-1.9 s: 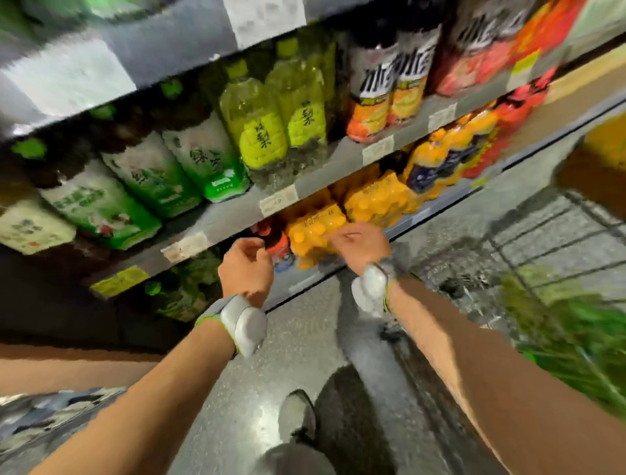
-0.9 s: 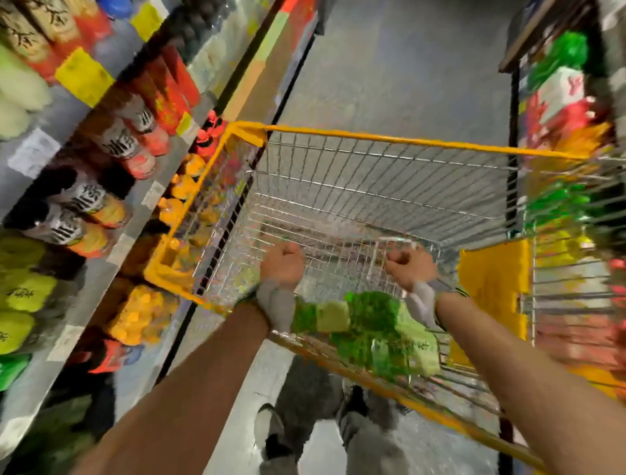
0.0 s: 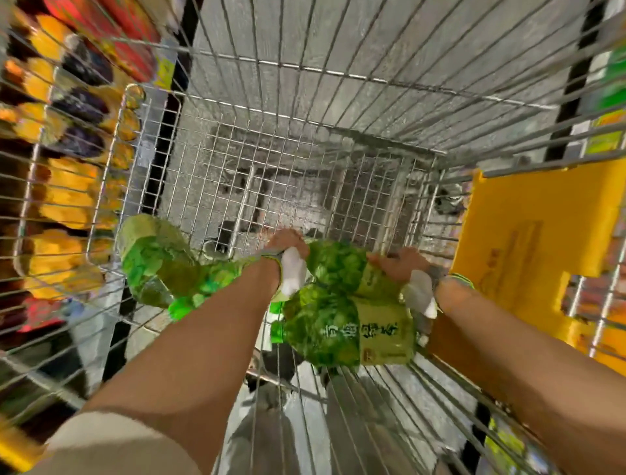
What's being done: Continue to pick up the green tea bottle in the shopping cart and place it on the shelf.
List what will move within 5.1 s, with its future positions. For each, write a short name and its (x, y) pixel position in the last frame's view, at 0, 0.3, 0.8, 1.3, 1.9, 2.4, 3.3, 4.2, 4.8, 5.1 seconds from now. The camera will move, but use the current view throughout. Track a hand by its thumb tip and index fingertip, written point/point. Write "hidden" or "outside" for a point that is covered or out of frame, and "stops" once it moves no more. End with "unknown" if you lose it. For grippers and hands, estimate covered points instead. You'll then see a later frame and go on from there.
green tea bottle: (350, 269) (349, 266) (302, 272) outside hidden outside outside (46, 367) (30, 375) (27, 373)
left hand: (301, 240)/(295, 238) (300, 241)/(299, 239) (224, 242)/(230, 245) unknown
right hand: (366, 253)/(387, 256) (368, 248)/(383, 267) (350, 235)/(370, 247) outside/(76, 307) outside outside (21, 401)/(3, 376) (94, 346)/(81, 328) (73, 354)/(64, 341) (68, 357)/(55, 346)

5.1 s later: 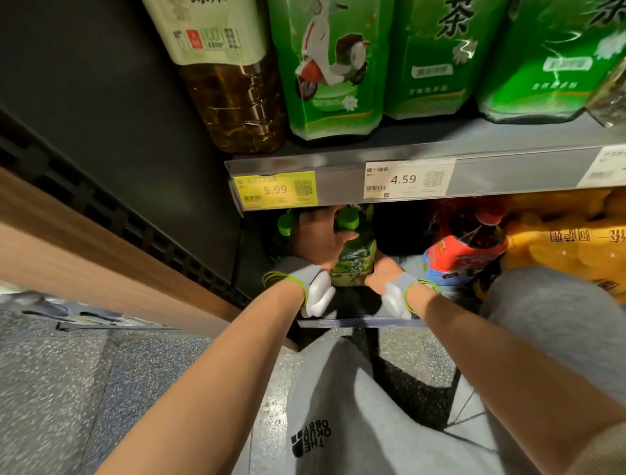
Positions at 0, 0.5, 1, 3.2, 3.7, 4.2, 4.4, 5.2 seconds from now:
left hand: (356, 231)/(341, 205) (351, 231)/(338, 203) (353, 256)/(348, 243) unknown
right hand: (357, 279)/(360, 255) (369, 272)/(375, 273) (422, 280)/(412, 278) unknown

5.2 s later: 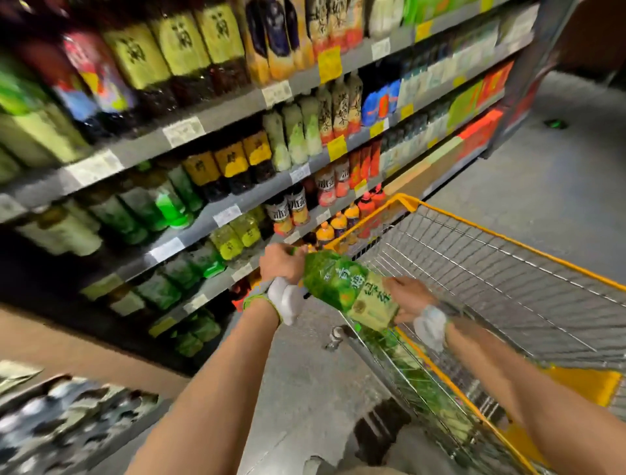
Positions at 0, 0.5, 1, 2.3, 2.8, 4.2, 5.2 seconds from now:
green tea bottle: (347, 289) (220, 305) (190, 308) (196, 342) (196, 346) (189, 350) (192, 353)
left hand: (305, 245)/(301, 258) (173, 273)/(164, 275) (162, 295)/(152, 294) (188, 337)/(181, 333) (194, 340)/(187, 336) (186, 342)/(183, 337) (184, 344)/(178, 337)
right hand: (384, 281)/(382, 289) (272, 281)/(281, 290) (230, 307)/(243, 311) (209, 330)/(207, 335) (207, 333)/(206, 340) (204, 343)/(208, 342) unknown

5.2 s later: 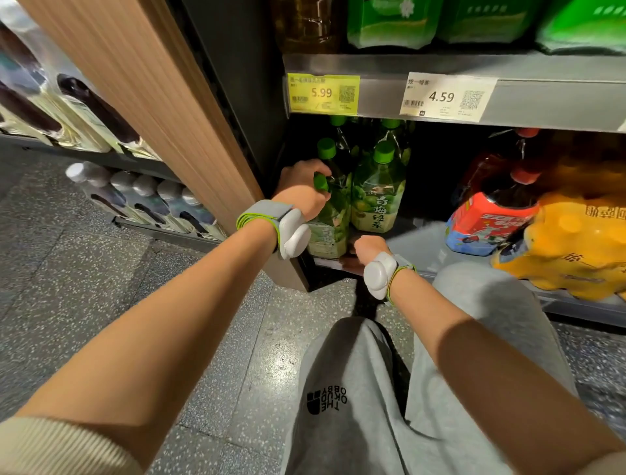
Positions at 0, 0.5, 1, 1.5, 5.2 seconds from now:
green tea bottle: (329, 220) (330, 223) (316, 198) stops
left hand: (327, 191)/(329, 170) (316, 193)/(310, 165) (347, 152)/(325, 128) unknown

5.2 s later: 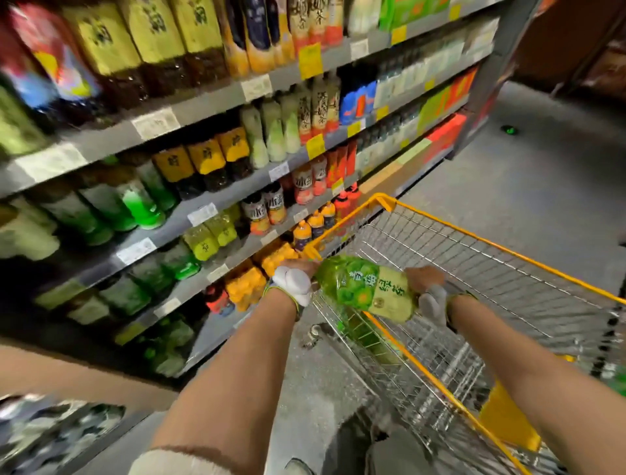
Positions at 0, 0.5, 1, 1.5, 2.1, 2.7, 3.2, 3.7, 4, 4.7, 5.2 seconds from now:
green tea bottle: (365, 287) (269, 297) (213, 319) (209, 335) (198, 336) (186, 337) (184, 342) stops
right hand: (408, 274)/(411, 281) (297, 275)/(306, 278) (240, 297)/(246, 301) (228, 321)/(233, 318) (216, 328)/(220, 326) (196, 348)/(198, 324) (196, 347)/(195, 335) (189, 348)/(188, 333) (192, 347)/(189, 331) (197, 341)/(196, 326) (193, 327)/(196, 314)

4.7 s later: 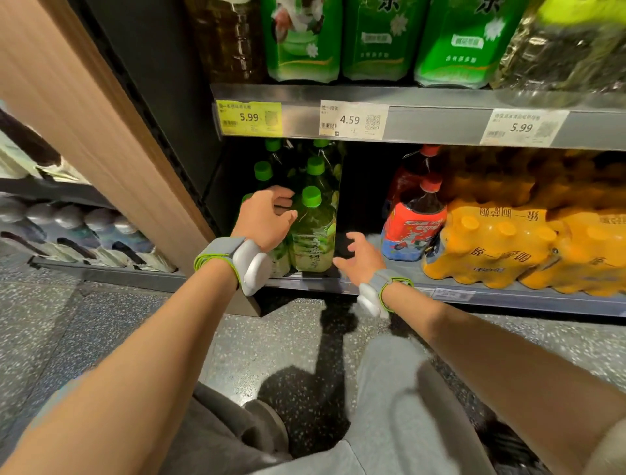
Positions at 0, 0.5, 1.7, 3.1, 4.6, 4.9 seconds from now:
left hand: (296, 210)/(292, 194) (314, 151)/(312, 151) unknown
right hand: (332, 258)/(347, 235) (378, 205)/(396, 186) unknown

